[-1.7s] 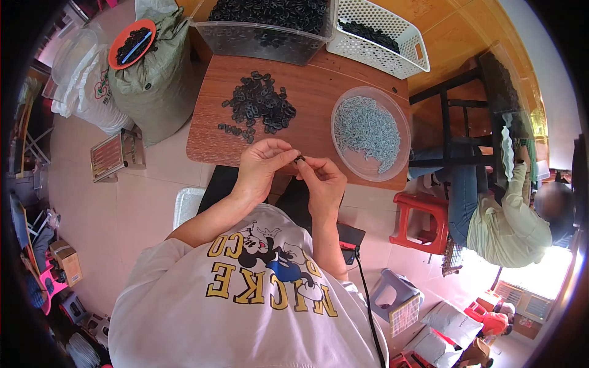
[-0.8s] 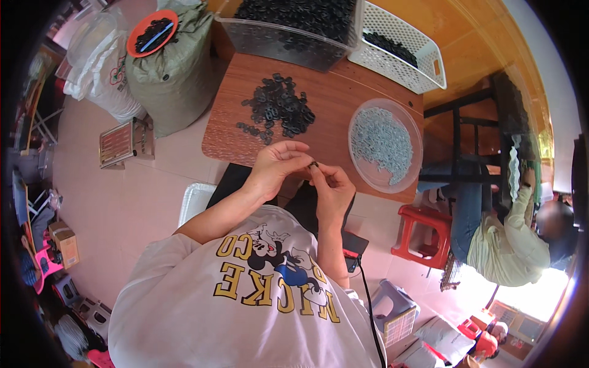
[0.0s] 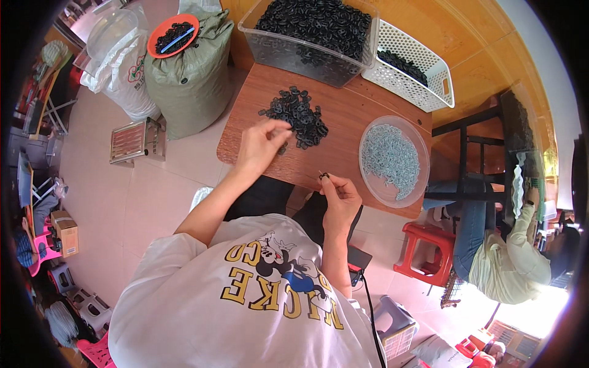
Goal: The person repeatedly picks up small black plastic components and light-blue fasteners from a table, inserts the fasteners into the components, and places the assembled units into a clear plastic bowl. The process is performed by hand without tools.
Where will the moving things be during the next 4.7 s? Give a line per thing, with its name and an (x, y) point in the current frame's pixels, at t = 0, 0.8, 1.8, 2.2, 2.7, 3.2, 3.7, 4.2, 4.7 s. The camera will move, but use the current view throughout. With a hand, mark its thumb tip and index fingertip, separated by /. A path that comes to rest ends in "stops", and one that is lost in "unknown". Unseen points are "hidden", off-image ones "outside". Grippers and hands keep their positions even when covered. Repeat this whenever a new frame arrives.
small black plastic clip piece: (325, 176) (323, 160) (317, 164) (318, 162) (309, 164) (314, 164) (305, 168) (304, 170) (301, 171)
small metal spring: (321, 173) (320, 158) (315, 161) (316, 160) (314, 160) (313, 161) hidden hidden hidden
black oval plastic piece: hidden (297, 135) (312, 151) (310, 154) (306, 159) stops
left hand: (289, 138)/(287, 128) (289, 136)/(296, 128) (302, 154)/(307, 145) (301, 154)/(307, 143) (298, 155)/(309, 150) (297, 152)/(307, 140) (297, 154)/(303, 140) (299, 158)/(305, 144) (296, 160)/(302, 146)
right hand: (325, 179)/(326, 176) (325, 165)/(325, 160) (321, 168)/(321, 163) (323, 166)/(323, 162) (312, 169)/(313, 161) (319, 168)/(319, 164) (309, 170)/(309, 169) stops

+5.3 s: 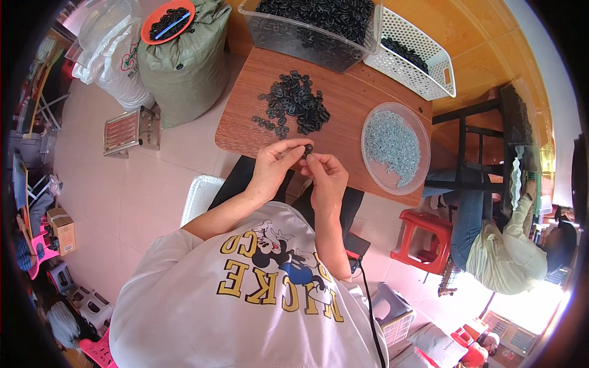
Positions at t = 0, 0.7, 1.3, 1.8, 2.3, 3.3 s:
left hand: (300, 151)/(308, 144) (304, 156)/(309, 143) (306, 159)/(313, 142) (303, 159)/(310, 145) (301, 153)/(308, 143) (281, 152)/(285, 134)
right hand: (311, 156)/(309, 156) (313, 155)/(312, 154) (312, 157)/(317, 143) (312, 159)/(314, 147) (312, 155)/(313, 145) (429, 62)/(436, 61)

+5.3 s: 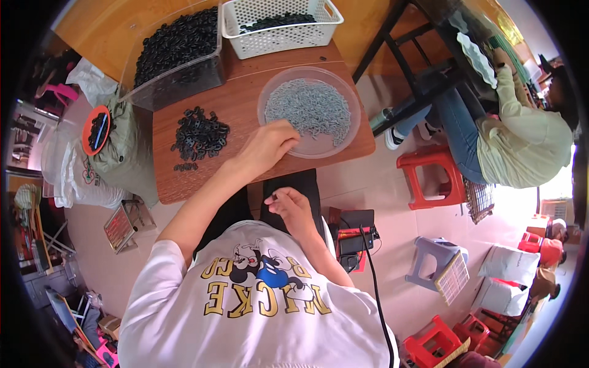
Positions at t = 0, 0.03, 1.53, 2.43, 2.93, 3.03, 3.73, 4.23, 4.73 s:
small black plastic clip piece: (274, 197) (278, 198) (259, 167) (248, 169) (250, 172) (249, 172) (251, 168) (247, 165) (244, 157)
left hand: (290, 143)/(292, 137) (297, 141)/(299, 135) (237, 169)/(237, 164) (237, 172)/(237, 161) (239, 174)/(238, 161) (238, 175)/(238, 162) (225, 144)/(223, 132) (224, 149)/(224, 140) (223, 157)/(227, 148)
right hand: (279, 191)/(273, 192) (285, 194)/(279, 195) (262, 171)/(260, 163) (249, 176)/(249, 171) (251, 177)/(252, 172) (251, 177)/(251, 172) (254, 172)/(254, 168) (250, 169)/(250, 164) (248, 160)/(247, 152)

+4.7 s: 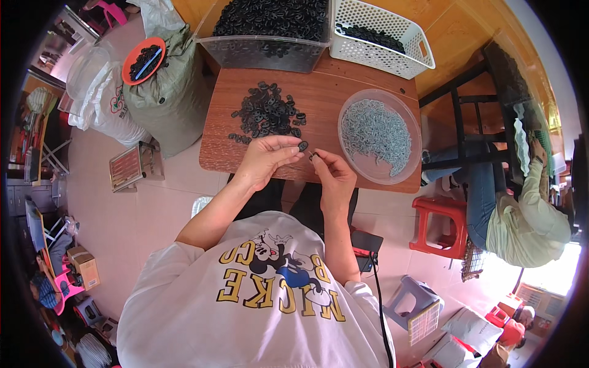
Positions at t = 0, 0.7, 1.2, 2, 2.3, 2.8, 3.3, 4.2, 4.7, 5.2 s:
small black plastic clip piece: (313, 155) (309, 159) (308, 162) (305, 164) stops
black oval plastic piece: (303, 145) (304, 153) (307, 159) (304, 162) stops
left hand: (292, 147)/(297, 140) (295, 154)/(300, 148) (298, 161)/(304, 153) (298, 169)/(304, 154) (297, 173)/(302, 157) (295, 175)/(299, 160) (294, 173)/(300, 160) (291, 170)/(299, 160) (290, 168)/(295, 161) (293, 173)/(301, 160)
right hand: (316, 160)/(317, 152) (312, 163)/(313, 157) (306, 167)/(309, 150) (306, 173)/(310, 154) (304, 174)/(309, 156) (302, 175)/(308, 156) (301, 177)/(308, 157) (301, 178)/(305, 158) (296, 178)/(301, 157) (300, 176)/(306, 157)

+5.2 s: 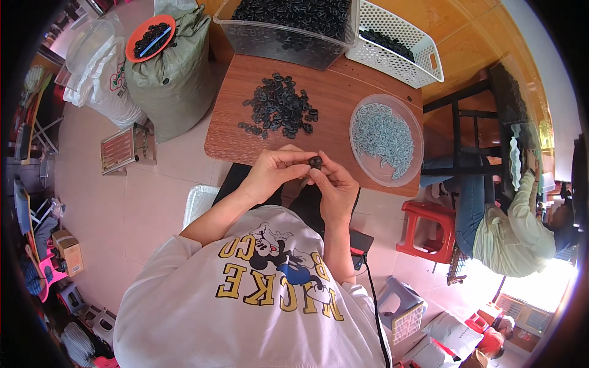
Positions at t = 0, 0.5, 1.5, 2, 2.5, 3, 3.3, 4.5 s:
small black plastic clip piece: (316, 164) (314, 168) (317, 163) (319, 161) (314, 161) (314, 159) (317, 160) (421, 40)
black oval plastic piece: (316, 162) (314, 167) (317, 162) (319, 160) (314, 160) (315, 158) (317, 159) (421, 40)
right hand: (312, 172)/(320, 154) (311, 177)/(317, 159) (315, 172)/(320, 156) (318, 171)/(323, 154) (312, 171)/(318, 152) (312, 169)/(319, 151) (315, 168)/(322, 151) (415, 48)/(418, 43)

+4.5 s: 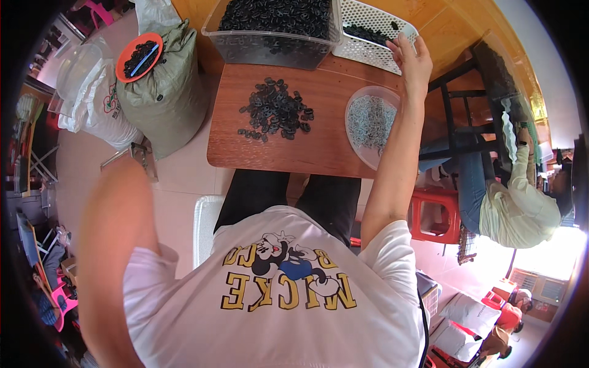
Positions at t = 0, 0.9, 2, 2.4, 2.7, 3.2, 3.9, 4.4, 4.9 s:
small black plastic clip piece: hidden (298, 129) (301, 124) (310, 145) (315, 160) (324, 183) (362, 178) (348, 152) (334, 150)
left hand: outside outside outside (363, 143)/(367, 141) (367, 141)/(368, 139) (366, 141)/(367, 139) (361, 136)/(365, 134) (313, 137)/(318, 135) (321, 146)/(322, 140)
right hand: (390, 34)/(392, 29) (303, 138)/(306, 127) (308, 125)/(311, 117) (313, 124)/(312, 122) (316, 164)/(317, 159) (324, 188)/(325, 185) (363, 181)/(362, 174) (351, 157)/(352, 145) (334, 155)/(335, 148)

